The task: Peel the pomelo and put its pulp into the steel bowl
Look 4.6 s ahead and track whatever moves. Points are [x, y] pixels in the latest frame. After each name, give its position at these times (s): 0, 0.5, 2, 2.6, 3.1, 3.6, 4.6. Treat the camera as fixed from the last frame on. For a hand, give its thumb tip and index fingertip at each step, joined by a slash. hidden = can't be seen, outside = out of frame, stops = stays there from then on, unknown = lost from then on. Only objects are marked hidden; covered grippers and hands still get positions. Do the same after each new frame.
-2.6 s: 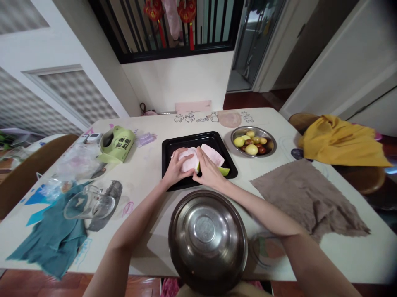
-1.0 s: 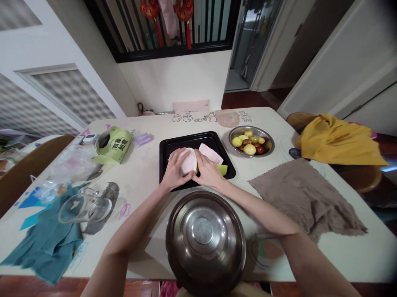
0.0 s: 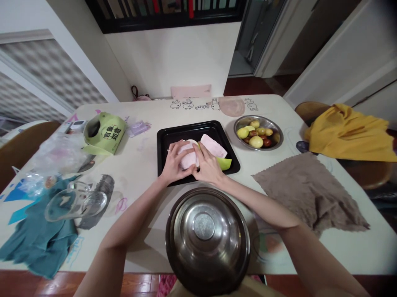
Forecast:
left hand: [196, 165]/[196, 151] [197, 169]/[195, 152] [195, 166]/[195, 151] [196, 169]/[195, 153] [198, 169]/[191, 150] [194, 167]/[193, 149] [197, 165]/[187, 144]

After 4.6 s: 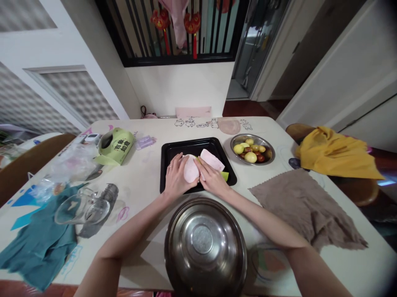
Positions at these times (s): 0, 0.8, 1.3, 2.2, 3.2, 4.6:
left hand: [197, 177]/[189, 157] [195, 182]/[199, 164] [195, 179]/[199, 162] [199, 176]/[197, 158] [193, 181]/[195, 166] [195, 181]/[192, 161]
right hand: [201, 176]/[193, 159] [204, 176]/[195, 156] [205, 170]/[196, 157] [202, 169]/[197, 156] [196, 177]/[195, 155] [193, 175]/[189, 157]

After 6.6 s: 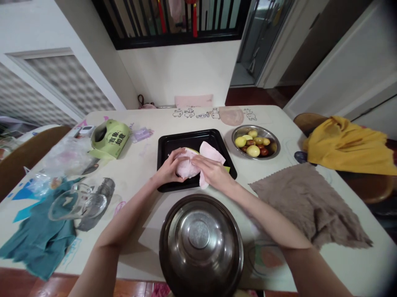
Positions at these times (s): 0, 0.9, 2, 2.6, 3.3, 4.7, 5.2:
left hand: [188, 176]/[190, 159] [188, 166]/[184, 144] [188, 171]/[183, 149] [186, 169]/[188, 151] [186, 175]/[185, 156] [188, 173]/[188, 157] [192, 173]/[186, 155]
right hand: [203, 168]/[189, 162] [204, 156]/[196, 148] [189, 167]/[195, 152] [187, 169]/[192, 149] [187, 176]/[186, 151] [192, 172]/[191, 148] [192, 175]/[188, 151]

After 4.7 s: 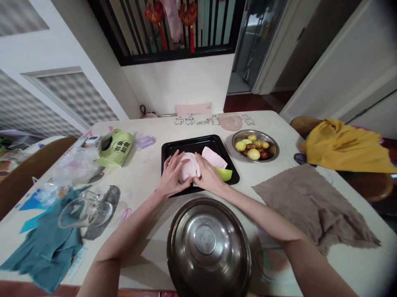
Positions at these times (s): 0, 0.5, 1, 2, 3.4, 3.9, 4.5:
left hand: [191, 178]/[191, 162] [195, 178]/[189, 161] [191, 179]/[189, 161] [195, 181]/[193, 162] [192, 184]/[195, 165] [190, 186]/[195, 170] [188, 186]/[192, 169]
right hand: [195, 177]/[194, 153] [195, 180]/[191, 157] [197, 173]/[189, 158] [200, 172]/[193, 158] [201, 171]/[192, 159] [201, 171]/[194, 166] [200, 168]/[192, 163]

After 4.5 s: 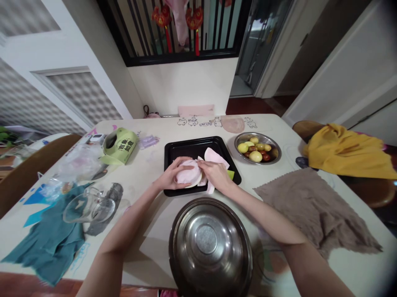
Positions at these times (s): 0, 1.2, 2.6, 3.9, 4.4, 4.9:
left hand: [191, 185]/[195, 169] [192, 184]/[195, 168] [191, 168]/[184, 155] [195, 179]/[197, 166] stops
right hand: [203, 168]/[194, 163] [205, 160]/[197, 157] [191, 176]/[194, 156] [198, 179]/[195, 159] stops

